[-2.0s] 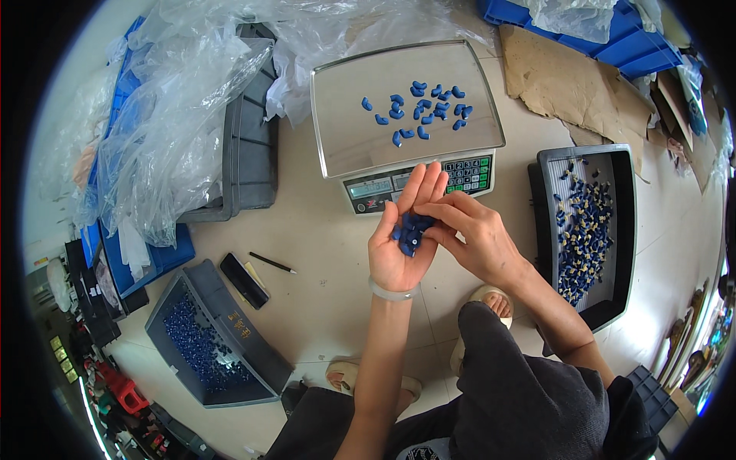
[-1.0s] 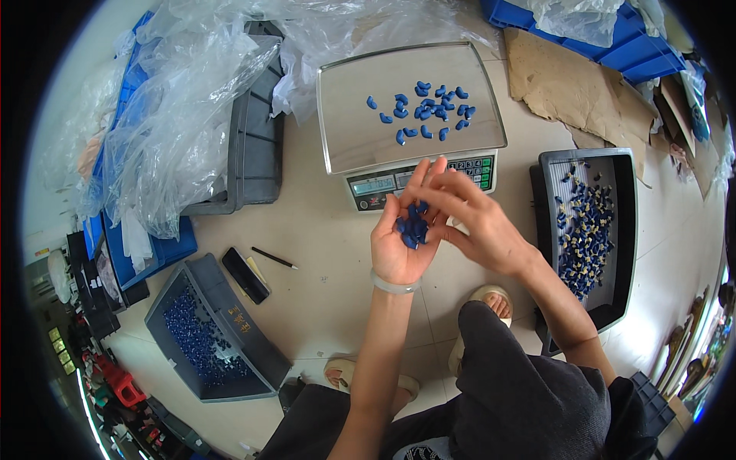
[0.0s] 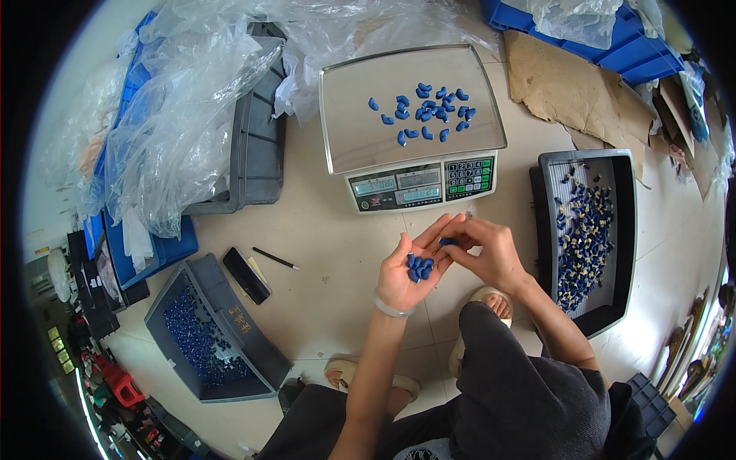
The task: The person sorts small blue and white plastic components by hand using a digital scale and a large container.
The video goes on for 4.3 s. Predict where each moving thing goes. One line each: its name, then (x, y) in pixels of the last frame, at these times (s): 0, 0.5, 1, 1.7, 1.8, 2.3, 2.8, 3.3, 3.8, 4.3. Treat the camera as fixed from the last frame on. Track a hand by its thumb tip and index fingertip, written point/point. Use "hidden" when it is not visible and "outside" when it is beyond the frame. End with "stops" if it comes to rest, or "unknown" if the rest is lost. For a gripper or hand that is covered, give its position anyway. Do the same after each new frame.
handful of blue plastic components: (420, 267) (409, 251) (409, 245) (398, 240) (408, 238) (414, 233) (415, 231) (413, 230) (405, 252) (371, 247)
few blue plastic components: (449, 242) (465, 219) hidden hidden hidden hidden hidden hidden hidden hidden
few blue plastic components: hidden hidden hidden hidden hidden (430, 235) (430, 232) (428, 233) (422, 250) (450, 152)
left hand: (404, 228)/(450, 216) (385, 212)/(430, 190) (385, 206)/(426, 181) (368, 200)/(408, 170) (376, 198)/(422, 168) (387, 200)/(434, 171) (392, 196)/(435, 164) (384, 199)/(417, 169) (389, 227)/(418, 220) (357, 221)/(376, 229)
right hand: (453, 251)/(449, 237) (466, 219)/(444, 209) (456, 204)/(442, 190) (476, 192)/(475, 158) (451, 239)/(446, 194) (436, 247)/(421, 222) (440, 242)/(419, 216) (429, 246)/(423, 222) (433, 257)/(421, 240) (461, 142)/(430, 136)

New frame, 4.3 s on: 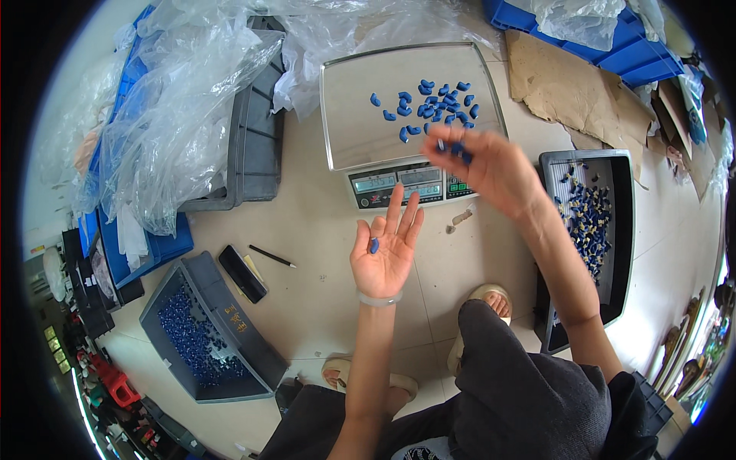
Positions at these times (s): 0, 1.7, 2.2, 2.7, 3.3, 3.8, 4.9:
large gray plastic bin: (210, 331) (210, 331) (210, 331) (210, 331) (210, 331) (213, 338) (194, 347)
handful of blue plastic components: (374, 245) (387, 241) (396, 147) hidden hidden hidden hidden
left hand: (358, 218)/(379, 226) (371, 223)/(387, 204) (349, 123)/(388, 102) (172, 322)/(167, 320) (220, 357)/(211, 367) (231, 382)/(236, 382) (230, 395)/(231, 395)
right hand: (467, 139)/(436, 134) (419, 291)/(408, 293) (425, 288)/(414, 291) (455, 279)/(451, 284) (228, 343)/(211, 332) (254, 289)/(260, 264) (244, 337)/(256, 305)

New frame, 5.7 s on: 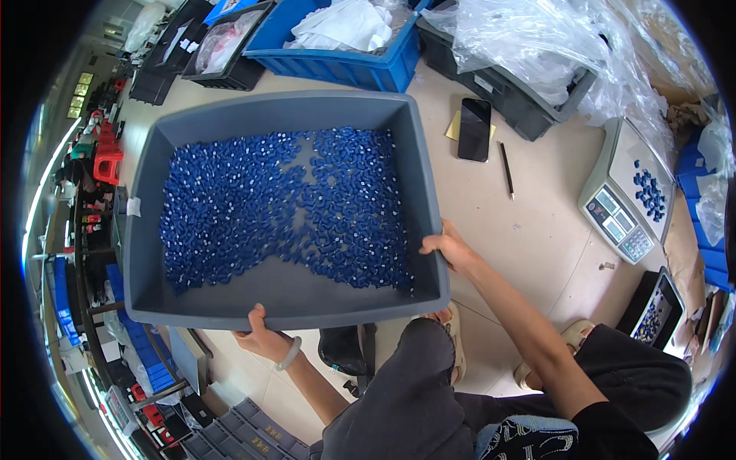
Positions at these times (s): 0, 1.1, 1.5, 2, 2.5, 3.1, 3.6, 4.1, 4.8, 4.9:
large gray plastic bin: (285, 209) (303, 186) (308, 187) (328, 190) (335, 183) (315, 192) (345, 179) (350, 180) (345, 183) (343, 184)
handful of blue plastic components: hidden (378, 176) (339, 162) (446, 119) (649, 154) hidden hidden hidden hidden hidden
handful of blue plastic components: hidden hidden hidden hidden hidden hidden hidden (356, 189) (617, 147) (629, 148)
left hand: (256, 307)/(246, 306) (273, 306)/(257, 302) (272, 306)/(258, 300) (259, 299)/(252, 300) (255, 294)/(253, 297) (273, 307)/(255, 304) (255, 300)/(248, 303) stops
right hand: (421, 247)/(412, 225) (363, 175)/(380, 167) (329, 156)/(336, 167) (429, 111)/(430, 146) (642, 140)/(644, 150) (505, 140)/(493, 134) (350, 193)/(371, 168) (342, 192)/(357, 185) (588, 131)/(585, 131) (611, 133)/(610, 135)

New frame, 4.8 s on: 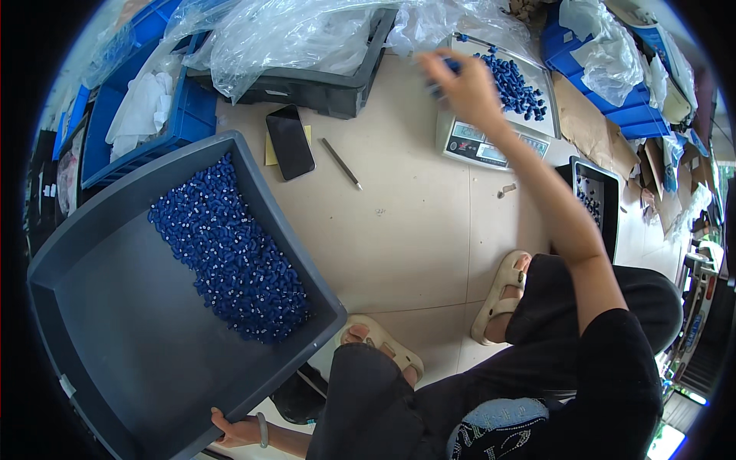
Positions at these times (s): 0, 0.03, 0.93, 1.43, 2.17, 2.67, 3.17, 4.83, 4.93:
large gray plastic bin: (178, 293) (178, 295) (166, 321) (181, 290) (181, 296) (180, 295) (180, 292) (147, 320) (149, 329)
handful of blue plastic components: (446, 71) (467, 63) hidden hidden hidden hidden hidden hidden hidden
handful of blue plastic components: hidden hidden hidden hidden (207, 248) (410, 84) (515, 68) hidden hidden
left hand: (209, 408)/(206, 410) (209, 409)/(205, 411) (220, 414)/(206, 415) (212, 407)/(206, 410) (213, 407)/(207, 410) (211, 408)/(207, 410) (211, 409)/(205, 411) (224, 409)/(210, 411) (228, 416)/(213, 419)
right hand: (398, 75)/(400, 75) (434, 59)/(438, 61) (280, 222)/(267, 189) (226, 269)/(211, 246) (208, 262)/(206, 240) (384, 78)/(373, 81) (509, 68)/(518, 60) (582, 160)/(579, 137) (494, 158)/(475, 122)

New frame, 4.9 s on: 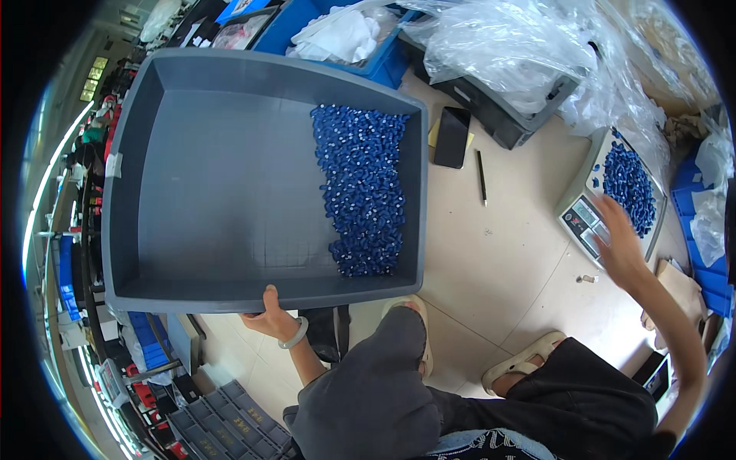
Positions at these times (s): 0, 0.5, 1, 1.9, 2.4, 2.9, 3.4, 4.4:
large gray plastic bin: (260, 186) (259, 183) (283, 171) (316, 174) (316, 176) (309, 180) (291, 181) (310, 182)
handful of blue plastic components: hidden hidden (370, 144) (616, 144) (647, 181) hidden hidden hidden
left hand: (267, 288)/(251, 283) (270, 286)/(255, 278) (256, 244)/(247, 242) (260, 259)/(256, 259) (254, 257)/(254, 264) (265, 262)/(259, 263) (276, 264)/(263, 262) (273, 263)/(262, 261)
right hand: (595, 241)/(596, 205) (334, 177)/(352, 152) (359, 145)/(368, 142) (607, 130)/(602, 142) (643, 174)/(650, 178) (677, 189)/(671, 184) (364, 191)/(380, 154) (375, 157)/(384, 151)

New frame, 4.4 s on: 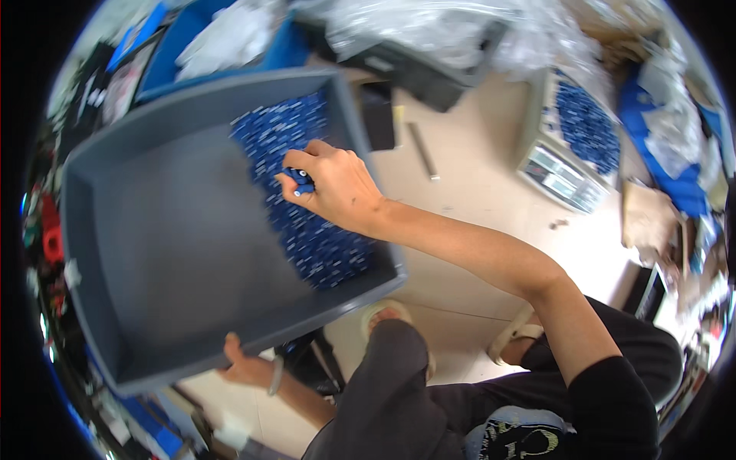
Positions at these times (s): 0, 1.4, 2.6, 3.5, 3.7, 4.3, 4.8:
large gray plastic bin: (228, 228) (218, 221) (208, 232) (233, 213) (228, 214) (248, 210) (241, 210)
handful of blue plastic components: hidden hidden (272, 200) (621, 121) (599, 122) hidden hidden
left hand: (226, 337)/(214, 337) (225, 340)/(209, 339) (213, 346)/(202, 348) (210, 337)/(204, 339) (209, 338)/(202, 342) (214, 323)/(195, 325) (213, 318)/(208, 323)
right hand: (291, 177)/(299, 166) (325, 239)/(329, 180) (267, 208)/(277, 187) (607, 111)/(616, 116) (594, 116)/(605, 120) (566, 271)/(577, 274) (605, 211)/(610, 214)

